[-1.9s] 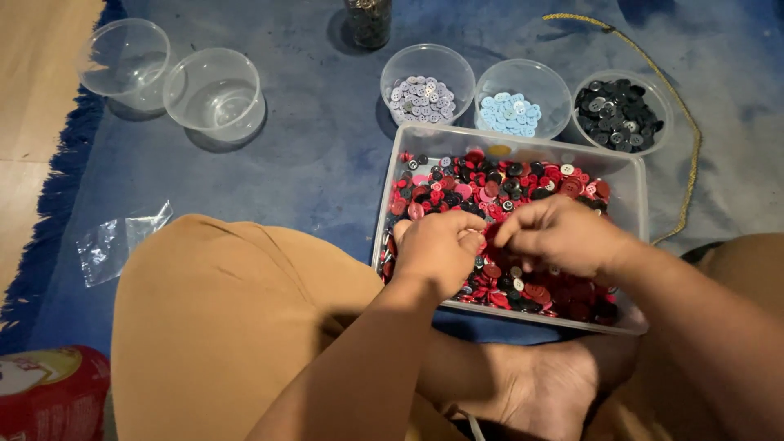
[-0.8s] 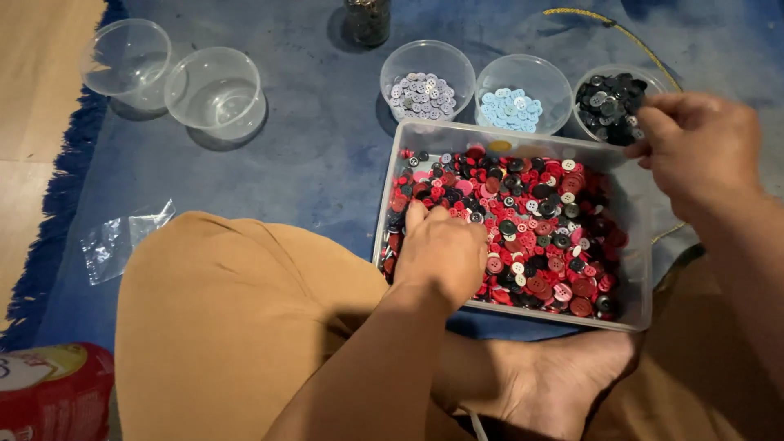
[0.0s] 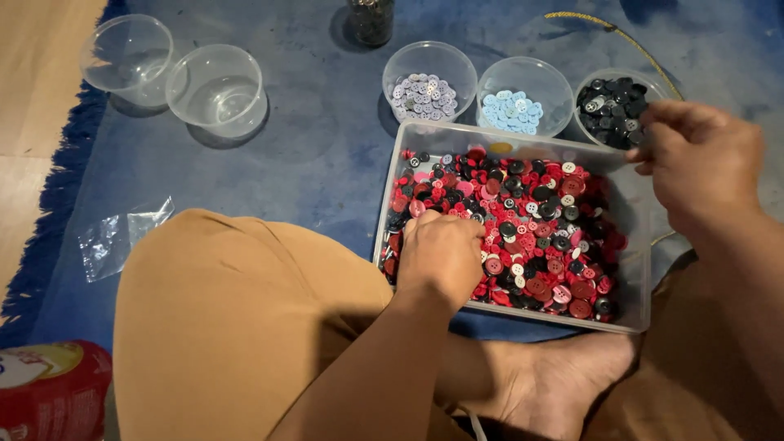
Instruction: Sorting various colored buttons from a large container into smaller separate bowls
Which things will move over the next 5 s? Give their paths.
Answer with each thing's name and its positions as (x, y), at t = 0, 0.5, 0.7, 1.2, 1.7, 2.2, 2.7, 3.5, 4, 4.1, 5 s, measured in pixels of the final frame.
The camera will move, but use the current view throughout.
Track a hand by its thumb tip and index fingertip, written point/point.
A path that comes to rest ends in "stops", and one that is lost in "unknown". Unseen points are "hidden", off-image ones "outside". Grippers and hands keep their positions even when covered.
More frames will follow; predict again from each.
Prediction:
black button: hidden hidden hidden hidden hidden hidden (514, 259) (614, 122) stops
left hand: (471, 242)/(479, 238) (472, 247)/(477, 233) (462, 248)/(474, 233) (483, 265)/(491, 258) (469, 261)/(480, 264) (450, 246)/(465, 244) (459, 263)/(465, 270) (460, 246)/(473, 238) (449, 256)/(458, 232) (449, 257)/(461, 235) (463, 270)/(471, 270)
right hand: (657, 132)/(647, 115) (563, 228)/(526, 210) (561, 211)/(550, 210) (533, 237)/(520, 228) (534, 270)/(529, 262) (508, 291)/(485, 294) (531, 269)/(522, 254) (647, 150)/(639, 140) (485, 274)/(473, 263) (508, 252)/(495, 248) (511, 271)/(514, 265)

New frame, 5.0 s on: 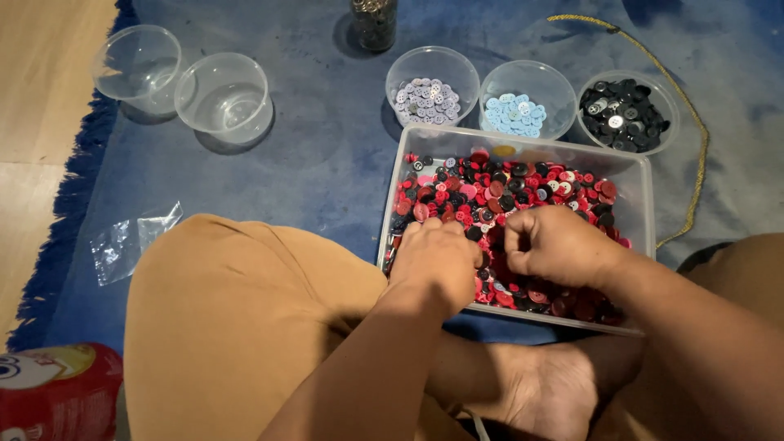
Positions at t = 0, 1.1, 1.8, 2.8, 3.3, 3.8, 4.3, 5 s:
left hand: (467, 271)/(475, 271) (474, 257)/(479, 266) (500, 244)/(497, 257) (457, 259)/(454, 231) (480, 257)/(476, 245) (483, 270)/(479, 244) (493, 270)/(486, 244) (489, 272)/(477, 261)
right hand: (515, 272)/(518, 266) (562, 227)/(570, 223) (527, 255)/(523, 246) (568, 169)/(564, 155) (530, 211)/(530, 199) (552, 195)/(553, 184) (519, 220)/(519, 209) (529, 219)/(528, 217)

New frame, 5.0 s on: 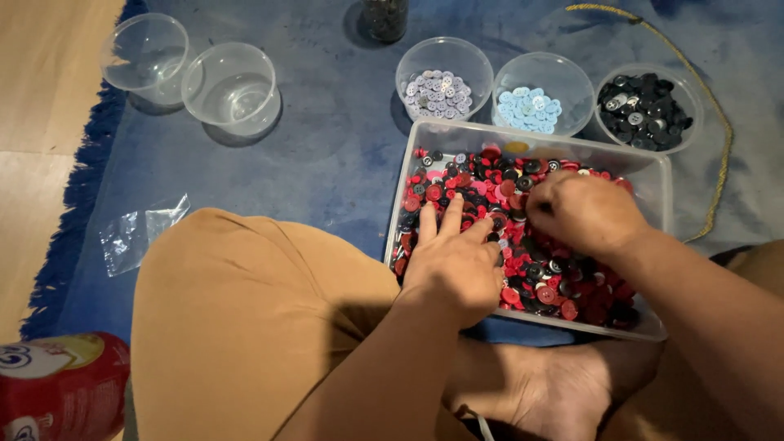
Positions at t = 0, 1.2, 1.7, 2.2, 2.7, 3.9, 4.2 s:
black button: hidden hidden hidden hidden (556, 241) (587, 189) (665, 115)
left hand: (496, 269)/(484, 258) (492, 263)/(480, 261) (493, 260)/(481, 252) (492, 265)/(481, 256) (506, 262)/(509, 262) (508, 244)/(502, 245) (522, 225)/(518, 237)
right hand: (538, 215)/(538, 213) (651, 153)/(647, 148) (569, 208)/(555, 194) (583, 218)/(572, 214) (572, 256)/(570, 257) (601, 206)/(597, 205) (675, 124)/(677, 108)

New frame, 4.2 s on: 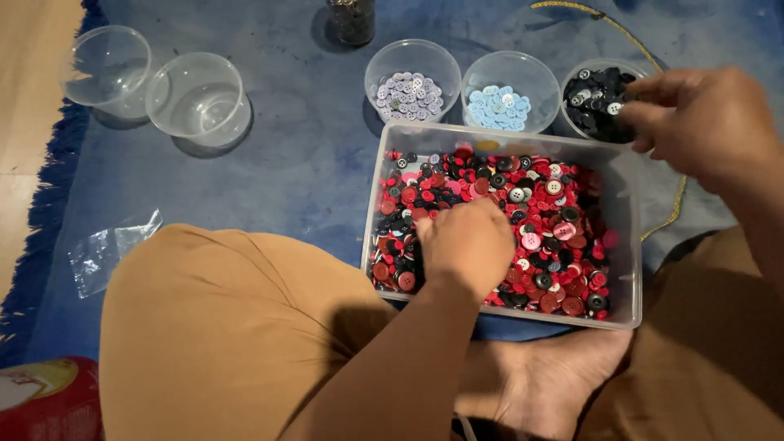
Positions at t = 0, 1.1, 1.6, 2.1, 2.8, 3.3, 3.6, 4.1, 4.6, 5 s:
left hand: (492, 222)/(491, 234) (479, 272)/(465, 277) (481, 281)/(467, 288) (478, 288)/(493, 277) (494, 250)/(494, 254) (506, 256)/(503, 261) (502, 251)/(497, 258) (508, 229)/(517, 215) (488, 245)/(487, 253) (485, 244)/(482, 251)
right hand: (632, 116)/(634, 100) (573, 234)/(560, 225) (527, 262)/(519, 249) (530, 253)/(518, 246) (533, 264)/(525, 255) (549, 236)/(543, 240) (553, 232)/(546, 230) (554, 226)/(539, 229) (522, 257)/(525, 252) (535, 241)/(537, 236)

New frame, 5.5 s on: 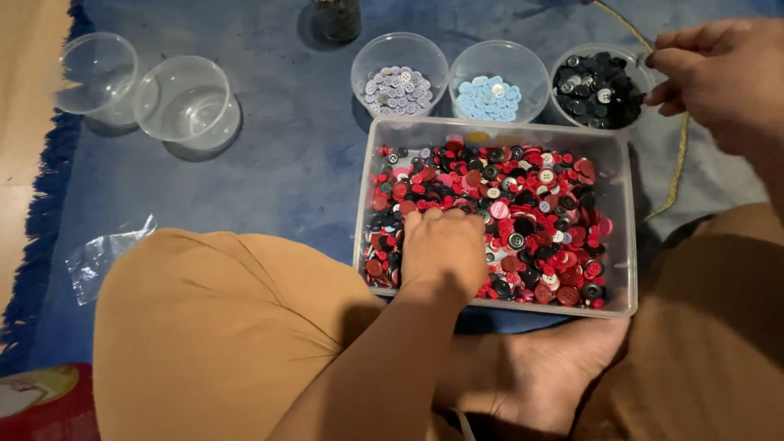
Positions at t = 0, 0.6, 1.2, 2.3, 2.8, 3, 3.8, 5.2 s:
left hand: (465, 246)/(470, 242) (467, 250)/(459, 254) (479, 257)/(469, 257) (453, 249)/(453, 240) (451, 258)/(454, 240) stops
right hand: (658, 56)/(656, 46) (543, 255)/(541, 254) (613, 111)/(611, 115) (518, 233)/(500, 230) (543, 185)/(546, 186) (557, 167)/(545, 165) (544, 199)/(558, 201) (579, 149)/(579, 153)

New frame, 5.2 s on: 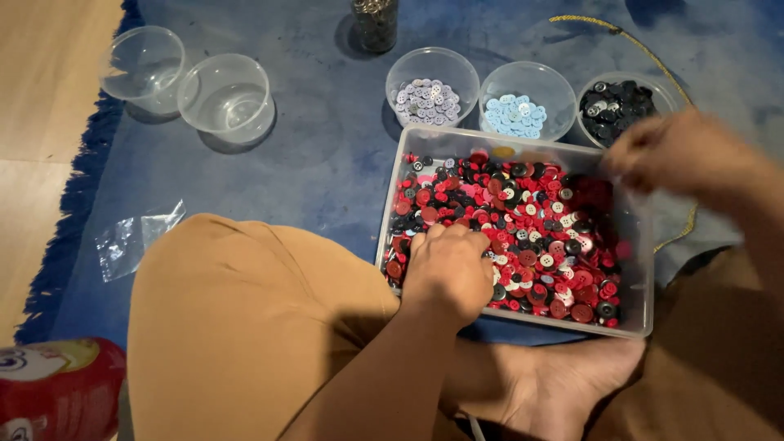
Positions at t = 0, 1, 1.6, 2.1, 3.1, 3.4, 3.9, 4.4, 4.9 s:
left hand: (483, 263)/(483, 248) (488, 264)/(487, 250) (477, 265)/(486, 265) (488, 264)/(495, 250) (496, 283)/(489, 291) (495, 281)/(488, 291) (495, 269)/(486, 281) (495, 275)/(488, 286) (488, 273)/(482, 282)
right hand: (614, 170)/(614, 174) (563, 166)/(560, 151) (520, 284)/(504, 272) (516, 276)/(509, 272) (513, 286)/(521, 289) (515, 281)/(513, 285) (520, 289)/(517, 289) (508, 277)/(510, 282) (520, 255)/(514, 256)

